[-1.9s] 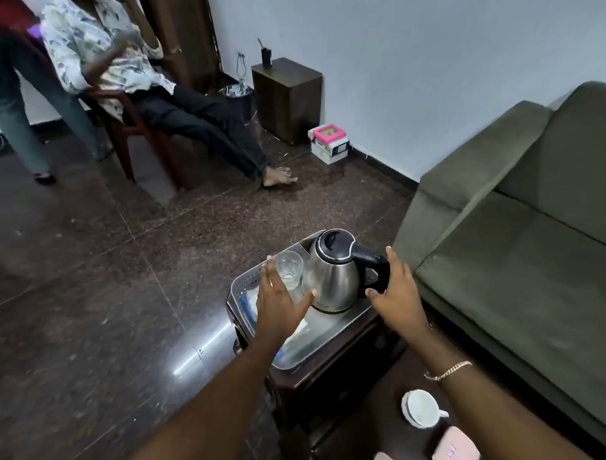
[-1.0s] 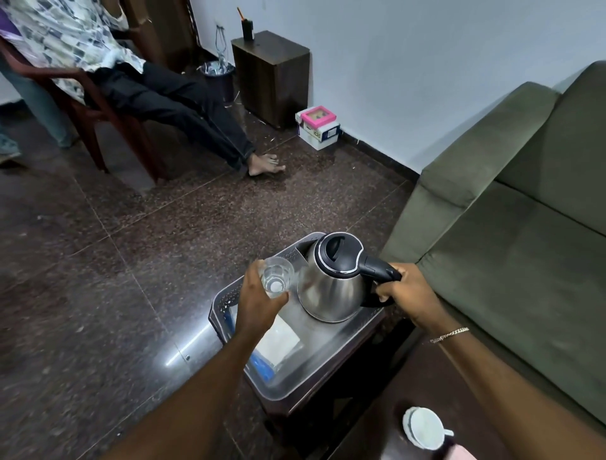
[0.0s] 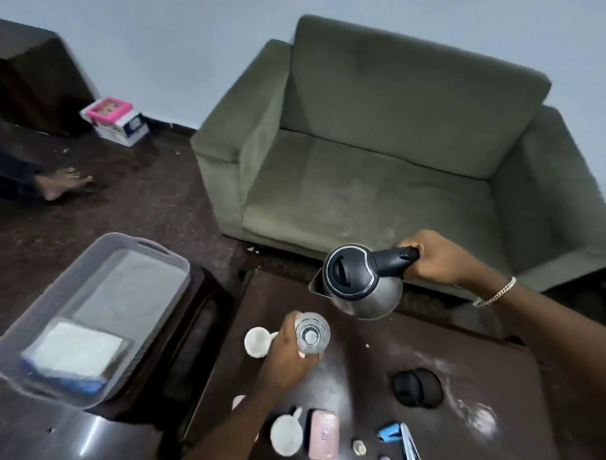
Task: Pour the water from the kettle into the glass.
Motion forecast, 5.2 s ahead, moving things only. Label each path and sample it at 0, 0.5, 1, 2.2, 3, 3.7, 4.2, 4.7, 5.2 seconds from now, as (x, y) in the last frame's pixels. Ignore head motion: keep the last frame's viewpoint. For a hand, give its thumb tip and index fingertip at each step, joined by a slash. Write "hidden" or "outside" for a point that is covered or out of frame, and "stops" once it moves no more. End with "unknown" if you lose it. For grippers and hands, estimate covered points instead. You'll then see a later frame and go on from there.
steel electric kettle: (362, 281) (425, 324) (421, 336) (440, 330) (449, 332) (438, 336) (423, 336) (413, 313) (358, 275)
clear drinking glass: (312, 333) (359, 364) stops
left hand: (320, 359)/(307, 318) (363, 387)/(358, 351) (362, 385)/(356, 351) (362, 388)/(354, 352) (362, 387)/(352, 352) (361, 387)/(351, 351) (371, 397)/(346, 342) (399, 356)/(361, 294) (357, 309)/(322, 250)
right hand: (410, 275)/(411, 268) (463, 319)/(462, 310) (448, 335)/(443, 328) (462, 334)/(464, 331) (480, 339)/(481, 334) (473, 327)/(470, 321) (451, 330)/(463, 328) (459, 313)/(466, 306) (412, 276)/(417, 266)

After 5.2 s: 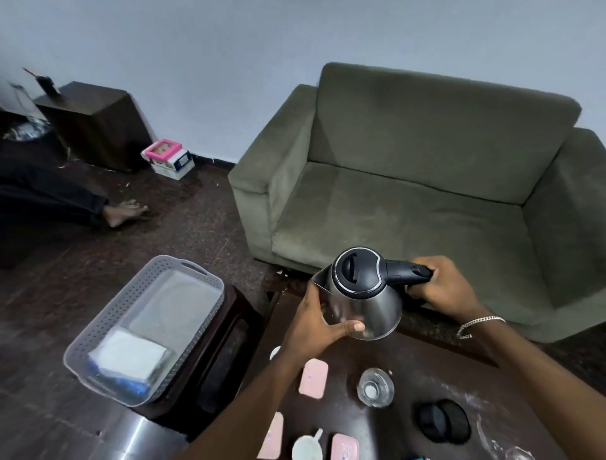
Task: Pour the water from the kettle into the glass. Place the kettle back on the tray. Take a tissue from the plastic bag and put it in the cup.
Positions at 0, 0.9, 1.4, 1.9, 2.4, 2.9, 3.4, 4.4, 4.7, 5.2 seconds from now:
steel electric kettle: (364, 293) (178, 277) (175, 293) (160, 287) stops
clear zip bag with blue seal: (130, 361) (130, 361) (130, 361) (130, 361) (134, 352) (124, 350) (171, 318) (343, 339) (377, 350) (412, 330)
white tissue: (130, 356) (130, 356) (130, 356) (130, 356) (130, 346) (117, 345) (161, 314) (345, 342) (384, 352) (413, 326)
left hand: (362, 325)/(331, 270) (155, 293)/(132, 256) (151, 314)/(137, 277) (123, 342)/(108, 309) (121, 348)/(113, 339) (108, 345)/(99, 341) (141, 326)/(136, 299) (301, 312)/(299, 300) (329, 329)/(352, 333) (371, 330)/(410, 298)
right hand: (415, 296)/(419, 286) (199, 276)/(201, 266) (188, 289)/(191, 279) (162, 294)/(170, 270) (133, 358)/(138, 330) (140, 339)/(138, 330) (201, 305)/(195, 301) (368, 334)/(375, 308) (418, 350)/(390, 325) (434, 363)/(405, 348)

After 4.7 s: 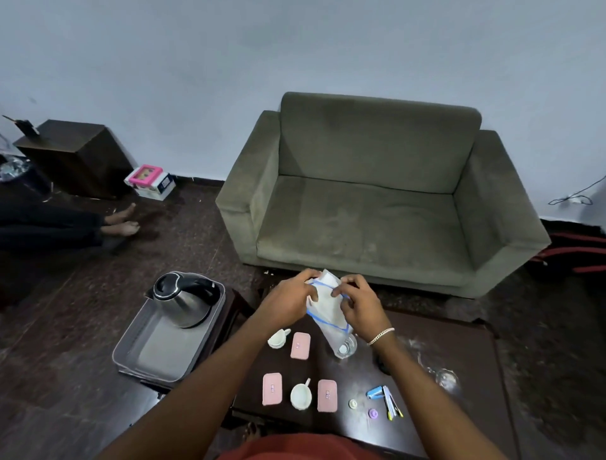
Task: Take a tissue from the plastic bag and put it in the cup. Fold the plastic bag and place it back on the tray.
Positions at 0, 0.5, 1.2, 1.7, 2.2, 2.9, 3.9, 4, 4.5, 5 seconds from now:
clear zip bag with blue seal: (329, 309) (346, 295) (359, 296) (352, 313) (360, 316) (357, 340) (352, 333) (356, 335) (363, 323) (370, 322)
white tissue: (329, 307) (339, 292) (347, 298) (353, 302) (401, 318) (406, 353) (399, 358) stops
left hand: (300, 301)/(314, 302) (322, 297)/(343, 278) (330, 304)/(356, 279) (326, 310)/(349, 284) (338, 318)/(356, 296) (338, 342)/(352, 319) (343, 331)/(337, 314) (337, 320)/(330, 303) (343, 322)/(344, 318) (349, 323)/(348, 307)
right hand: (350, 305)/(334, 294) (356, 310)/(343, 305) (343, 306)/(342, 295) (365, 306)/(360, 276) (420, 324)/(417, 319) (424, 361)/(418, 357) (372, 338)/(376, 333) (376, 326)/(385, 319) (386, 310)/(397, 285) (390, 326)/(391, 309)

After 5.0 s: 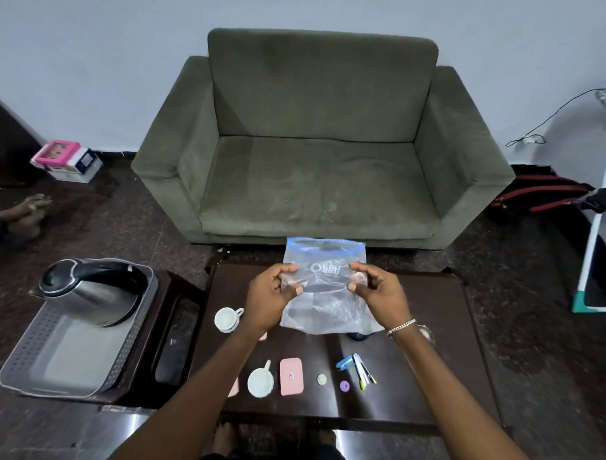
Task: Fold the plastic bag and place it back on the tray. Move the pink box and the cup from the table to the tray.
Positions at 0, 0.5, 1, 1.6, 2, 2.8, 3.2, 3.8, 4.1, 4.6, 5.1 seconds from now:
clear zip bag with blue seal: (326, 285) (329, 296) (327, 305) (324, 301) (317, 299) (186, 328) (71, 355) (84, 356) (82, 356) (78, 353) (78, 353)
small pink box: (263, 336) (263, 336) (263, 336) (263, 336) (263, 336) (263, 336) (263, 336) (263, 336) (263, 336) (263, 336) (253, 323)
small pink box: (234, 388) (234, 388) (234, 388) (234, 388) (234, 388) (234, 388) (234, 388) (234, 388) (234, 388) (234, 388) (227, 378)
left hand: (300, 291)/(296, 271) (302, 278)/(291, 285) (314, 299)/(314, 291) (309, 309)/(310, 275) (302, 307)/(304, 282) (149, 342)/(148, 328) (37, 364)/(40, 351) (62, 374)/(79, 344) (60, 374)/(69, 348) (83, 352)/(82, 342) (211, 393)/(207, 351)
right hand: (350, 287)/(350, 266) (359, 270)/(360, 281) (342, 295)/(340, 286) (345, 301)/(335, 282) (333, 312)/(328, 280) (210, 335)/(207, 318) (103, 363)/(100, 351) (91, 354)/(98, 353) (88, 362)/(90, 361) (100, 352)/(93, 346) (244, 339)/(250, 317)

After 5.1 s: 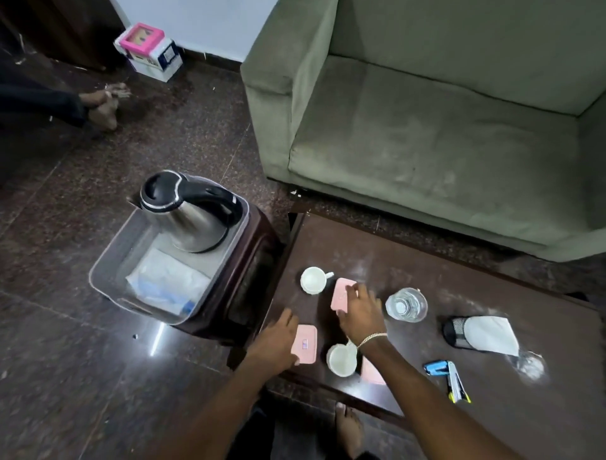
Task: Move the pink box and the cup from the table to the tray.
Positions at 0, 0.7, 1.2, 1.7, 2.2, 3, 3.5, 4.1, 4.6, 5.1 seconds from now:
small pink box: (343, 295) (336, 305) (233, 293) (179, 287) (182, 293) stops
small pink box: (304, 343) (293, 333) (186, 299) (160, 285) (165, 287) (160, 283) stops
small pink box: (371, 373) (371, 373) (371, 373) (371, 373) (371, 373) (371, 373) (372, 364) (348, 354) (223, 300) (148, 281)
white cup: (342, 359) (342, 359) (342, 359) (342, 359) (342, 359) (342, 359) (344, 360) (308, 347) (156, 291) (141, 241)
left hand: (295, 361)/(294, 314) (285, 353)/(295, 310) (179, 327)/(187, 269) (138, 300)/(166, 257) (145, 304)/(175, 262) (289, 353)/(295, 305) (349, 383)/(341, 338) (311, 367)/(305, 333) (161, 313)/(149, 278) (143, 257)/(129, 234)
right hand: (340, 314)/(348, 291) (332, 323)/(348, 284) (220, 316)/(248, 264) (161, 306)/(193, 269) (175, 319)/(197, 274) (328, 368)/(340, 331) (374, 387)/(378, 340) (346, 376)/(355, 327) (214, 337)/(233, 279) (137, 307)/(163, 258)

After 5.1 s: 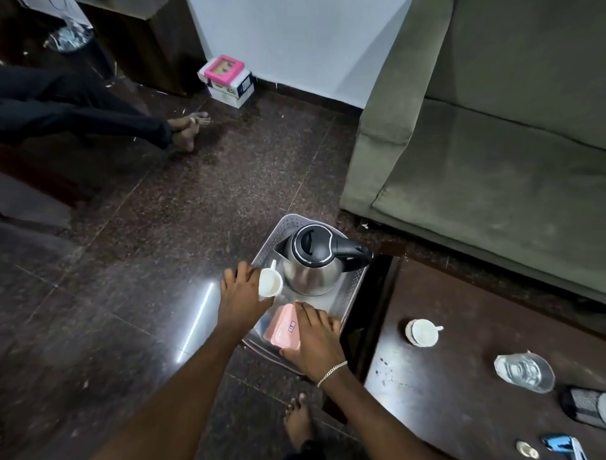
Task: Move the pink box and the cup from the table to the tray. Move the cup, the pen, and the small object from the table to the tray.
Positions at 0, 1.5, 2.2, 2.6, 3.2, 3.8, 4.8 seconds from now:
small pink box: (286, 327) (250, 309) stops
white cup: (422, 333) (422, 333) (422, 333) (422, 333) (421, 331) (372, 317) (328, 305)
bunch of pens: (579, 450) (579, 450) (579, 450) (579, 450) (575, 456) (493, 416) (325, 339)
left hand: (273, 300)/(259, 275) (232, 288)/(238, 276) (399, 338)/(390, 317) (422, 360)/(416, 338) (414, 348)/(412, 340) (365, 337)/(363, 329) (318, 318)/(317, 312)
right hand: (280, 354)/(297, 305) (249, 323)/(262, 289) (414, 386)/(425, 364) (557, 456)/(568, 449) outside (495, 439)/(502, 436) (319, 350)/(329, 340)

